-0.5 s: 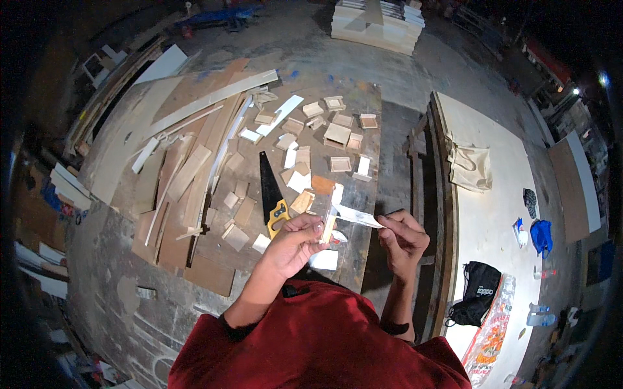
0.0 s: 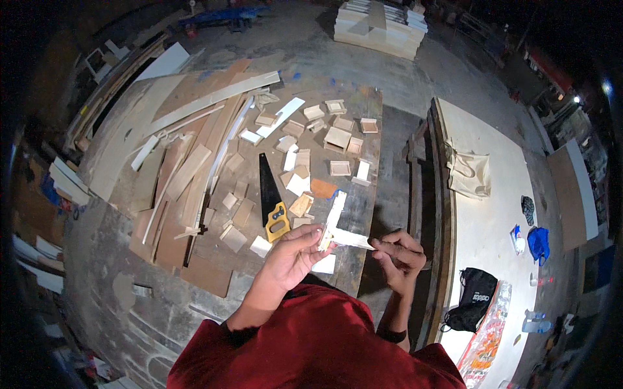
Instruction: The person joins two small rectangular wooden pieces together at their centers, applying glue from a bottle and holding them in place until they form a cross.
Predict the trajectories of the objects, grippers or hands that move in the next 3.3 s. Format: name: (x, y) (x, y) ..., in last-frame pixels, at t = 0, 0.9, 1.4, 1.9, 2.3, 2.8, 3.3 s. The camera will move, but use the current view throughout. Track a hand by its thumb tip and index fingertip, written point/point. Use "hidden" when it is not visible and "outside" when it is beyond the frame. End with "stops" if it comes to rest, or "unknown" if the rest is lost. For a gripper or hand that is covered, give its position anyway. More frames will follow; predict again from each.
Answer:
thin flat pale strip: (351, 239) (348, 243) (353, 241) (362, 230) (356, 233) (349, 241) (345, 252)
left hand: (311, 234)/(322, 227) (311, 236)/(317, 226) (318, 245)/(321, 236) (319, 245)/(322, 237) (318, 243)/(321, 234) (317, 242)/(323, 235) (317, 236)/(322, 227)
right hand: (373, 251)/(377, 240) (370, 250)/(372, 237) (376, 235)/(371, 242) (387, 231)/(381, 235) (378, 246)/(379, 238) (370, 250)/(373, 238) (368, 254)/(369, 244)

